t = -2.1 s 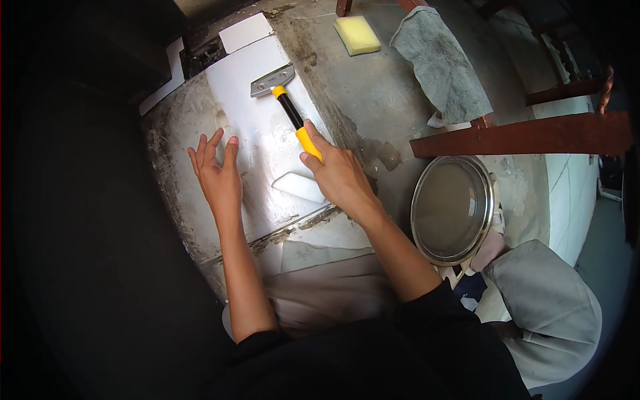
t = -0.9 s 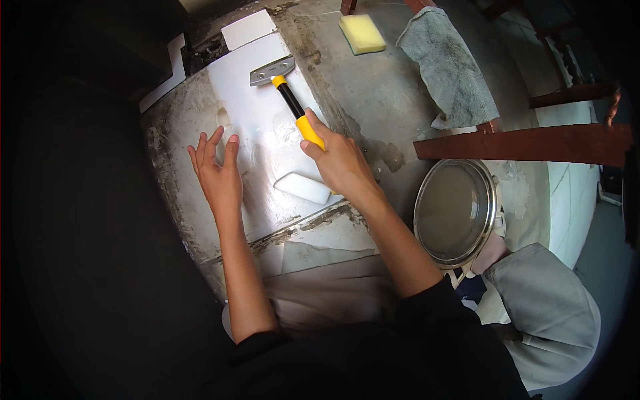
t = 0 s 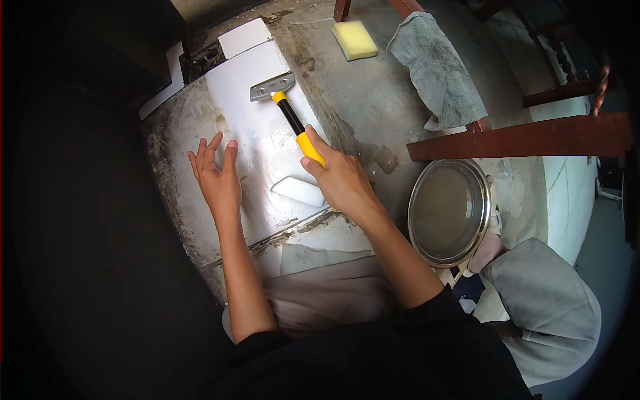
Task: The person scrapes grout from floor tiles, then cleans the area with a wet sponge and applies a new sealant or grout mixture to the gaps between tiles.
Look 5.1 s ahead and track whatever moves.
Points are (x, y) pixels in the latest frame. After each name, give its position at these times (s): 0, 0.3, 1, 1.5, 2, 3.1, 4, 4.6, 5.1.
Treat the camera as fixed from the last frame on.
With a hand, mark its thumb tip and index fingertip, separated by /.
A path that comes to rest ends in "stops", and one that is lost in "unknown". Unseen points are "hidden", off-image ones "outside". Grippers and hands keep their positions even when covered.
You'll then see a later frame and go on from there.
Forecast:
yellow and black handled scraper: (299, 131) (308, 140) (317, 163) (313, 157) (316, 164) (322, 181) (328, 182) stops
right hand: (309, 163)/(317, 132) (315, 175)/(323, 142) (324, 194)/(331, 161) (321, 191)/(328, 157) (321, 192)/(328, 158) (329, 213)/(335, 177) (334, 214)/(340, 177) stops

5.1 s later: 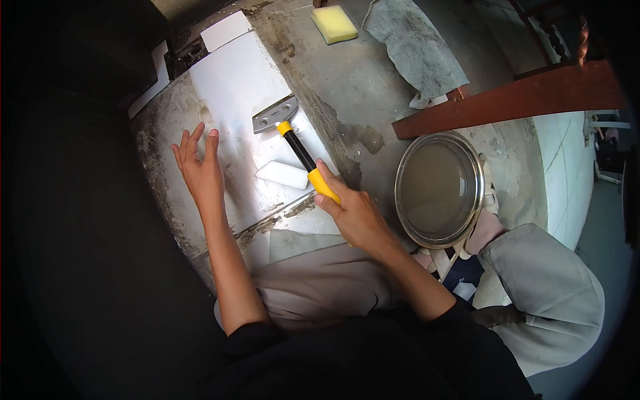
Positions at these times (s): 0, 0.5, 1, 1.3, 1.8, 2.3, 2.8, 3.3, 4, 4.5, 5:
yellow and black handled scraper: (311, 168) (311, 165) (311, 167) (311, 166) (302, 156) (303, 153) (300, 151) (283, 116) (275, 93) (284, 80) (277, 62)
right hand: (319, 197)/(324, 160) (318, 198)/(322, 161) (314, 195)/(320, 158) (316, 198)/(322, 162) (312, 191)/(318, 155) (309, 183)/(315, 149) (306, 174)/(312, 139) (288, 142)/(293, 111) (283, 116)/(288, 87) (289, 99)/(296, 74) (282, 80)/(290, 57)

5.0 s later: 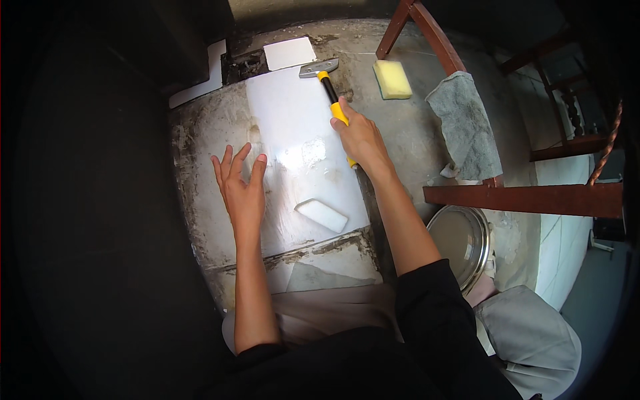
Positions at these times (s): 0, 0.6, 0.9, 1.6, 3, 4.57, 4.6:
yellow and black handled scraper: (335, 103) (336, 84) (347, 62) (353, 50) (498, 283) (465, 153) (461, 154)
right hand: (337, 122)/(347, 101) (334, 102)/(345, 84) (348, 81)/(358, 60) (362, 75)/(362, 51) (500, 290)/(497, 270) (462, 163)/(467, 158) (459, 162)/(465, 158)

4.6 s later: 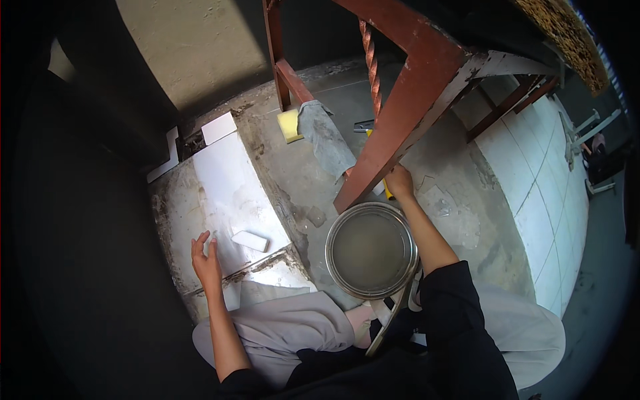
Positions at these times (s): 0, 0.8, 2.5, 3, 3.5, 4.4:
yellow and black handled scraper: (380, 163) (378, 147) stops
small soft white sponge piece: (379, 188) hidden (372, 242) (373, 235) (375, 234) (249, 130)
right hand: (383, 171)/(393, 165) (349, 180)/(354, 172) (372, 245)/(368, 235) (369, 240)/(365, 231) (374, 235)/(373, 230) (251, 132)/(248, 127)

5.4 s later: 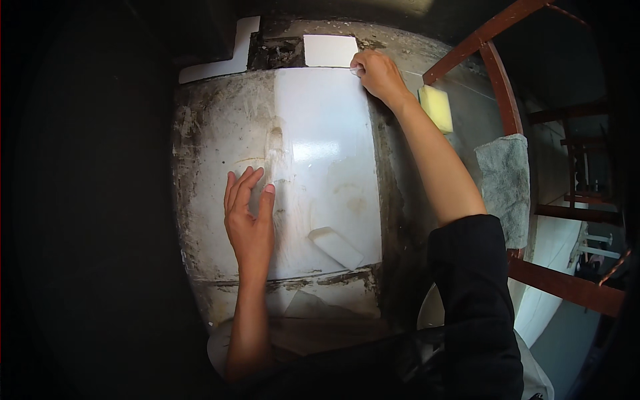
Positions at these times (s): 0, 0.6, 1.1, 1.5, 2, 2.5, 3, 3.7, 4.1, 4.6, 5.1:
small soft white sponge piece: (356, 70) (363, 79) (368, 108) (370, 139) (374, 181) (377, 223) (379, 256) (442, 286) (450, 279) stops
right hand: (365, 68)/(357, 65) (372, 82)/(361, 81) (378, 111)/(367, 110) (379, 141)/(370, 140) (383, 181)/(374, 181) (389, 226)/(377, 225) (391, 261)/(379, 257) (444, 288)/(448, 277) (449, 283)/(449, 275) (449, 277)/(453, 271) (446, 279)/(451, 267)

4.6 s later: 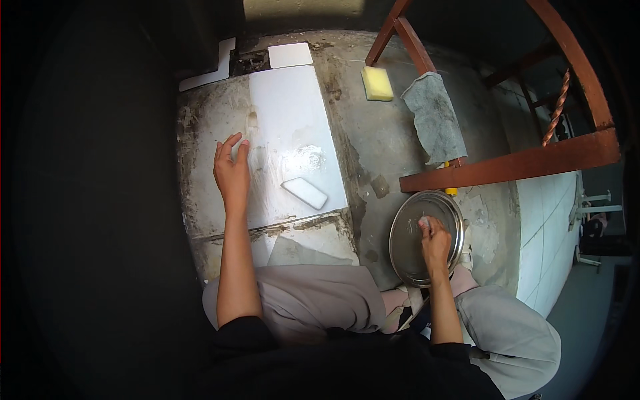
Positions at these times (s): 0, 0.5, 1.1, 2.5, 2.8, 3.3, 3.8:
small soft white sponge piece: (424, 222) (424, 223) (426, 228) (428, 225) (433, 226) (364, 146) (310, 65)
right hand: (423, 225)/(426, 219) (420, 228)/(422, 215) (427, 228)/(424, 223) (426, 225)/(428, 219) (432, 224)/(431, 218) (365, 152)/(365, 138) (315, 67)/(311, 64)

